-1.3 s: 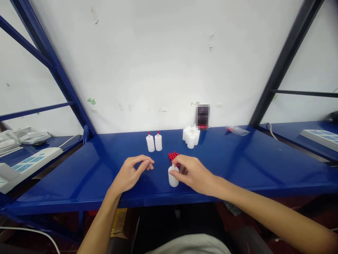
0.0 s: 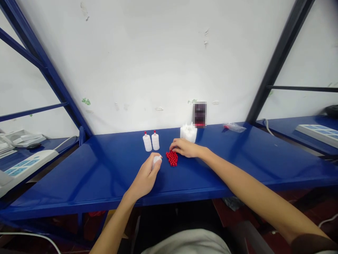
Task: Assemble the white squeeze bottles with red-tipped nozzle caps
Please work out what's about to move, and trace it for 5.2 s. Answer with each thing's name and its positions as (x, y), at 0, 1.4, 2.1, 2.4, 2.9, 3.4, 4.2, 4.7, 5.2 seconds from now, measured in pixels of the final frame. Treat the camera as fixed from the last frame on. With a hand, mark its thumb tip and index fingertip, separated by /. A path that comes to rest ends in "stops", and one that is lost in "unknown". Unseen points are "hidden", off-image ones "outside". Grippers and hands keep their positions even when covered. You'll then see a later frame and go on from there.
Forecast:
stack of white nozzle caps: (157, 162) (155, 167) (156, 166) (155, 167) (154, 168) (153, 166) hidden hidden (150, 170)
white nozzle cap with red tip: hidden hidden (157, 162) (165, 142) (162, 146) stops
white nozzle cap with red tip: hidden hidden hidden hidden hidden hidden hidden (164, 132) (162, 142)
left hand: (160, 160)/(162, 159) (157, 158)/(155, 172) (156, 158)/(158, 170) (158, 158)/(160, 171) (163, 160)/(157, 175) (159, 157)/(159, 171) (153, 164)/(150, 176) (150, 159)/(154, 168) (148, 157)/(153, 167)
right hand: (173, 150)/(170, 152) (158, 165)/(157, 164) (161, 163)/(159, 162) (166, 140)/(167, 140) (181, 154)/(174, 153) (175, 151)/(174, 152) (154, 171)/(152, 169) (167, 131)/(166, 130) (167, 139)/(165, 139)

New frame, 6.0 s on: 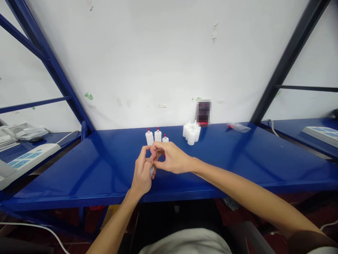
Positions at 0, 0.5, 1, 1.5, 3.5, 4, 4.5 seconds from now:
white nozzle cap with red tip: hidden (163, 132) (167, 141) (171, 148) (167, 149) (166, 136) (165, 137)
left hand: (153, 157)/(155, 156) (154, 158)/(156, 168) (154, 151)/(158, 156) (154, 153)/(159, 159) unknown
right hand: (154, 165)/(156, 160) (167, 129)/(165, 125) (168, 136)/(167, 135) (178, 142)/(172, 143) (167, 149)/(165, 149) (166, 135)/(168, 134) (166, 137)/(167, 137)

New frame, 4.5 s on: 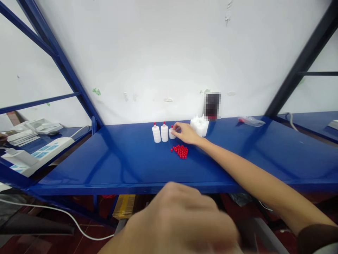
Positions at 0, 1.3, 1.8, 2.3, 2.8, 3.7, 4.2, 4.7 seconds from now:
stack of white nozzle caps: hidden (180, 131) (170, 133) (162, 144) (160, 146) (156, 148) (159, 148) (160, 148)
right hand: (172, 131)/(174, 131) (178, 136)/(176, 127) (169, 138)/(169, 125) (161, 152)/(157, 139) (158, 154)/(156, 145) (169, 147)/(171, 148) (164, 144)/(165, 143) (168, 134)/(168, 136)

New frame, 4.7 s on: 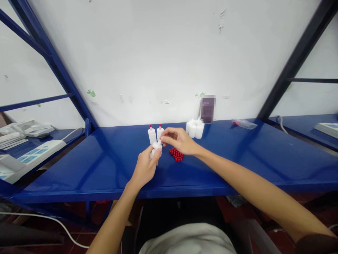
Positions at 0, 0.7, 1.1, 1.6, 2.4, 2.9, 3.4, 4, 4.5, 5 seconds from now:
stack of white nozzle caps: (155, 150) (154, 154) (156, 154) (156, 152) (156, 153) (156, 153) (156, 153) (158, 156) stops
white nozzle cap with red tip: (157, 145) (168, 130) stops
white nozzle cap with red tip: hidden hidden hidden hidden hidden hidden (160, 150) (159, 154) (168, 121) (167, 126)
left hand: (160, 147)/(160, 155) (159, 151)/(161, 157) (161, 149)/(162, 157) (162, 147)/(162, 156) (162, 148)/(163, 156) (162, 148)/(163, 157) (160, 148)/(161, 158) (157, 148)/(159, 161) stops
right hand: (163, 136)/(164, 138) (172, 126)/(169, 125) (171, 148)/(172, 149) (169, 153)/(173, 151) (180, 141)/(176, 143) (185, 147)/(183, 148) (162, 147)/(160, 147) (159, 151)/(161, 153) (172, 118)/(167, 118) (179, 128)/(175, 124)

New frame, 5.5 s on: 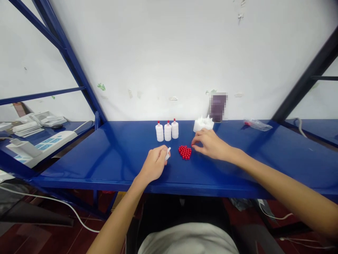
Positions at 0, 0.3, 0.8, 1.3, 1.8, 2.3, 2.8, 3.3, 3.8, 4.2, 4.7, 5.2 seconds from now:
stack of white nozzle caps: (167, 155) (170, 155) (167, 156) (163, 157) (160, 155) (163, 156) (165, 157) (165, 160) (161, 159) (157, 159) (159, 160) (160, 161)
white nozzle cap with red tip: hidden (171, 153) (169, 155) (162, 155) (165, 137) (162, 141) stops
left hand: (167, 147)/(169, 159) (169, 151)/(170, 161) (170, 152)/(168, 164) (162, 149)/(162, 164) (159, 147)/(164, 160) (163, 153)/(166, 163) (164, 152)/(166, 163) (165, 150)/(167, 163) (170, 150)/(167, 164) (159, 147)/(164, 154) (165, 149)/(167, 158) (160, 149)/(163, 161)
right hand: (192, 147)/(192, 148) (177, 155)/(177, 154) (175, 156)/(177, 157) (164, 149)/(167, 155) (165, 133)/(169, 140) (163, 139)/(164, 138) (192, 144)/(186, 145) (186, 142)/(184, 142) (169, 156)/(167, 156) (163, 141)/(163, 140) (166, 135)/(164, 135) (186, 143)/(179, 145)

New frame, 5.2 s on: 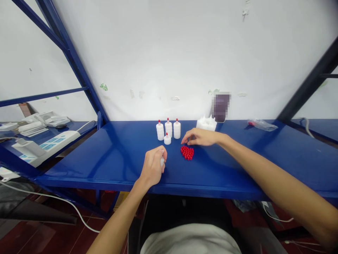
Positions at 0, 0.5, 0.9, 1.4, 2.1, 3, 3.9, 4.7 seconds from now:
stack of white nozzle caps: (162, 162) (161, 154) hidden hidden hidden hidden hidden hidden
white nozzle cap with red tip: hidden hidden hidden hidden (167, 127) (167, 135) stops
white nozzle cap with red tip: hidden hidden hidden hidden hidden hidden (163, 151) (169, 125)
left hand: (162, 149)/(165, 161) (161, 147)/(166, 157) (168, 149)/(165, 166) (170, 151)/(168, 165) (159, 147)/(165, 156) (161, 153)/(164, 161) (162, 152)/(163, 163) (159, 144)/(166, 156)
right hand: (189, 143)/(182, 145) (183, 143)/(180, 144) (167, 155)/(165, 155) (168, 157)/(167, 158) (170, 124)/(167, 127) (187, 148)/(178, 152) (164, 154)/(161, 157) (172, 120)/(168, 123)

